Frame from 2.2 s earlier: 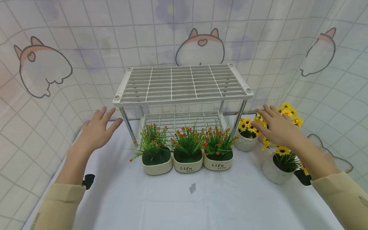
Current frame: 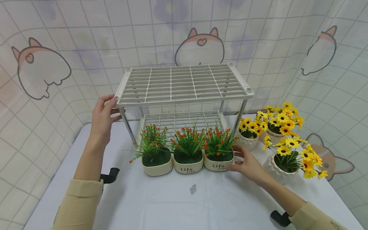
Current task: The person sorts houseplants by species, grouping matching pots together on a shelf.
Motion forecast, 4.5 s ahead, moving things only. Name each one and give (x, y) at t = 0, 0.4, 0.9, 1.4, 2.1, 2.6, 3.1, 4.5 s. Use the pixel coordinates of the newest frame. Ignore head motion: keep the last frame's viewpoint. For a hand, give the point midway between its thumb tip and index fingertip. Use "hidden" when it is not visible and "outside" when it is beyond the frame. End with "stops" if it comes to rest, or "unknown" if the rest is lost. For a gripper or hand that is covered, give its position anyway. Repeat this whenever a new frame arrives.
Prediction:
cream oval pot with red flowers and Life lettering: (219, 156) (219, 156) (221, 155) (227, 151) (232, 139) (232, 126) (225, 87) (174, 72)
right hand: (227, 153) (223, 153) (226, 152) (232, 148) (236, 140) (239, 122) (232, 91) (184, 76)

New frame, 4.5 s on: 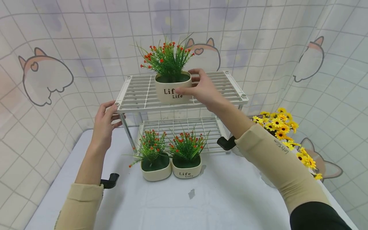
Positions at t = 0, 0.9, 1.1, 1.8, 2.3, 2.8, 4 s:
cream oval pot with red flowers and Life lettering: (173, 79) (146, 75) (141, 74) stops
right hand: (182, 82) (156, 78) (152, 78) (172, 88) (193, 112) (209, 142) (192, 157)

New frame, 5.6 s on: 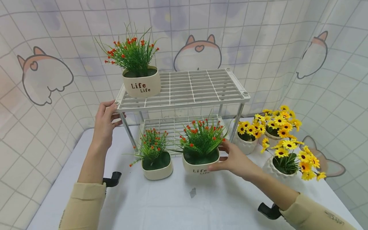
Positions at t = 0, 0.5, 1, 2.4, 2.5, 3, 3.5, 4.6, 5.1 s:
cream oval pot with red flowers and Life lettering: (201, 155) (203, 141) (205, 106) (187, 70) stops
right hand: (208, 150) (211, 138) (212, 104) (196, 73) (195, 73) (198, 73) (193, 110) (167, 158) (163, 159)

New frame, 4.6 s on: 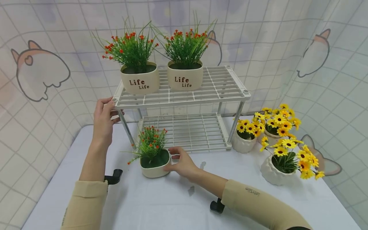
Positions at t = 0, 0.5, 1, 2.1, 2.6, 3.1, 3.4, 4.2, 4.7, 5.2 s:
plain cream oval pot with red flowers: (155, 158) (154, 159) (158, 160) (197, 152) (208, 142) (221, 114) (230, 92) (231, 62) (224, 63) (224, 62)
right hand: (166, 157) (162, 157) (166, 158) (204, 152) (216, 142) (230, 117) (238, 95) (237, 66) (231, 67) (242, 74)

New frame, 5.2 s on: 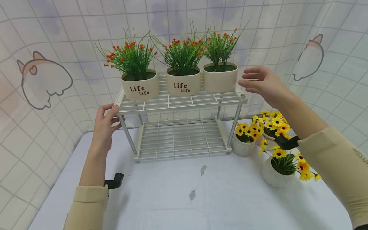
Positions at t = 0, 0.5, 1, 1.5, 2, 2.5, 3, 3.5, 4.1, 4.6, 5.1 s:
white round pot with yellow flowers: (283, 165) (283, 165) (283, 165) (283, 165) (283, 165) (283, 165) (283, 165) (281, 162) (280, 161) (268, 156) (243, 149)
right hand: (238, 78) (252, 97) (260, 133) (267, 154) (269, 167) (275, 174) (282, 170) (278, 160) (276, 159) (264, 155) (240, 149)

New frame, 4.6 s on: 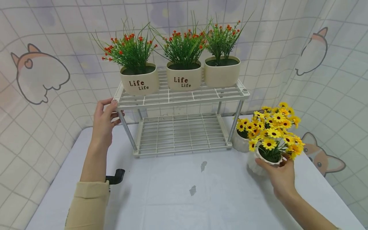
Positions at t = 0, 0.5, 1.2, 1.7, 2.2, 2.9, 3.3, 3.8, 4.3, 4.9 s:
white round pot with yellow flowers: (270, 153) (244, 145) (206, 136) (193, 135) (179, 134) (163, 132) (155, 131) stops
right hand: (265, 151) (241, 145) (206, 138) (195, 138) (182, 137) (167, 136) (160, 135) (159, 137) (169, 145) (191, 155)

